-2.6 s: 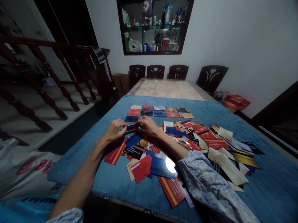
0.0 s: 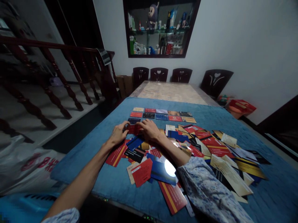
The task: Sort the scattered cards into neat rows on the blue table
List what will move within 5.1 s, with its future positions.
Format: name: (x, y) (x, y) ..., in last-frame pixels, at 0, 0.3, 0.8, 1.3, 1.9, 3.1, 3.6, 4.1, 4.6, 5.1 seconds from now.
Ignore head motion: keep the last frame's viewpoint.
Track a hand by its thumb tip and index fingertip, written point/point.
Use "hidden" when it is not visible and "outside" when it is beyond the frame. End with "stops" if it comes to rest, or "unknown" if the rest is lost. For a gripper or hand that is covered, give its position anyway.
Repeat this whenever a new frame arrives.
red card: (133, 129) (133, 129) (134, 129) (134, 126) (134, 118) (135, 113) stops
left hand: (128, 130)/(131, 126) (128, 132)/(131, 125) (130, 134)/(132, 124) (129, 131)/(133, 123) (128, 123)/(133, 118) unknown
right hand: (140, 130)/(136, 125) (141, 132)/(136, 124) (140, 133)/(138, 123) (140, 133)/(140, 124) (140, 123)/(141, 119) (140, 118)/(142, 115) (140, 118)/(142, 116) (140, 118)/(142, 116) (141, 117)/(142, 115) (141, 115)/(141, 115)

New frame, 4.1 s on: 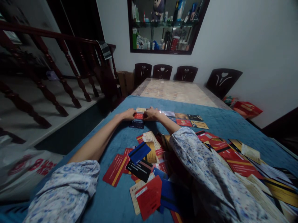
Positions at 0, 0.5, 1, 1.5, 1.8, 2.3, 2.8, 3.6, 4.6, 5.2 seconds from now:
blue card: (140, 153) (140, 153) (140, 153) (140, 153) (140, 153) (140, 153) (139, 148) (140, 145) (142, 137) (142, 132)
left hand: (135, 119)/(136, 118) (133, 119)/(136, 117) (132, 117)/(135, 113) (133, 126)/(136, 124) (135, 133)/(138, 132) (135, 139)/(138, 141) (140, 150)/(141, 147) (137, 148)/(139, 148) (134, 137)/(139, 136) (136, 136)/(138, 136)
right hand: (144, 120)/(145, 118) (144, 120)/(145, 117) (145, 117)/(144, 117) (148, 126)/(147, 127) (148, 136)/(145, 134) (148, 154)/(139, 146) (146, 151)/(141, 143) (147, 148)/(144, 141) (149, 136)/(148, 137) (147, 135)/(147, 134)

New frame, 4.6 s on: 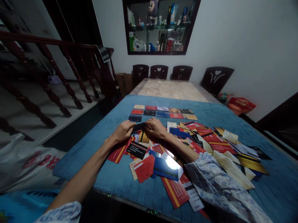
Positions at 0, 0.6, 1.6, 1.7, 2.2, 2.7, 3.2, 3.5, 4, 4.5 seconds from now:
blue card: (139, 127) (139, 123) (139, 126) (140, 126) (139, 125) (141, 124) (143, 124) (146, 123) (154, 120) (161, 114)
left hand: (132, 128)/(137, 127) (134, 126)/(135, 127) (133, 127)/(137, 122) (133, 127)/(136, 123) (133, 129)/(137, 122) (136, 130)/(138, 121) (138, 130)/(140, 121) (141, 128)/(144, 120) (148, 124)/(152, 117) (155, 117)/(158, 111)
right hand: (145, 127)/(145, 129) (144, 126)/(143, 126) (146, 125)/(144, 123) (146, 125)/(143, 122) (148, 128)/(144, 120) (149, 129)/(145, 119) (150, 129)/(147, 120) (153, 128)/(151, 120) (161, 125)/(159, 117) (167, 119)/(165, 113)

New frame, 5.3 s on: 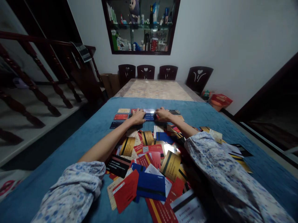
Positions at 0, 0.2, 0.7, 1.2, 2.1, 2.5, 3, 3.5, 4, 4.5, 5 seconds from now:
gold card: (128, 146) (128, 146) (128, 146) (128, 146) (128, 146) (128, 146) (127, 145) (129, 142) (129, 142) (130, 141) (129, 135)
left hand: (145, 121)/(146, 117) (145, 120)/(146, 117) (145, 120)/(146, 117) (143, 119)/(146, 116) (128, 131)/(130, 131) (126, 138)/(127, 140) (124, 140)/(125, 143) (130, 147)/(128, 142) (128, 146)/(126, 145) (124, 142)/(123, 146) (120, 137)/(126, 135)
right hand: (155, 121)/(154, 117) (156, 121)/(154, 117) (156, 121)/(154, 118) (156, 120)/(154, 116) (143, 126)/(140, 126) (134, 142)/(128, 139) (134, 144)/(129, 143) (133, 141)/(132, 137) (133, 144)/(132, 139) (136, 139)/(133, 138) (137, 135)/(134, 133)

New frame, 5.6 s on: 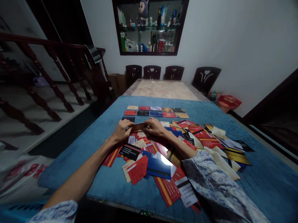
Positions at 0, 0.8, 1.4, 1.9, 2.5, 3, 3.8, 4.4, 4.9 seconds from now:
gold card: (139, 126) (137, 122) (137, 125) (138, 127) (138, 127) (139, 127) (149, 121) (163, 112) (169, 107)
left hand: (131, 127)/(134, 126) (132, 126)/(135, 123) (133, 127)/(137, 124) (132, 128)/(135, 124) (135, 132)/(136, 125) (135, 132)/(136, 125) (145, 126)/(146, 120) (158, 116)/(158, 112) (165, 110)/(163, 110)
right hand: (145, 128)/(145, 129) (144, 122)/(142, 122) (141, 125)/(141, 125) (144, 125)/(142, 122) (146, 131)/(142, 122) (146, 131)/(144, 124) (156, 127)/(153, 119) (169, 115)/(167, 112) (175, 110)/(172, 108)

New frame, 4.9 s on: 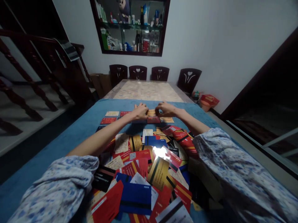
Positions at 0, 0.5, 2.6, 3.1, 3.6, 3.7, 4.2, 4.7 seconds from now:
left hand: (148, 117)/(147, 116) (149, 116)/(149, 115) (142, 113)/(144, 115) (128, 123)/(132, 125) (116, 139)/(122, 138) (114, 142)/(123, 139) (110, 148)/(124, 145) (113, 147)/(118, 145)

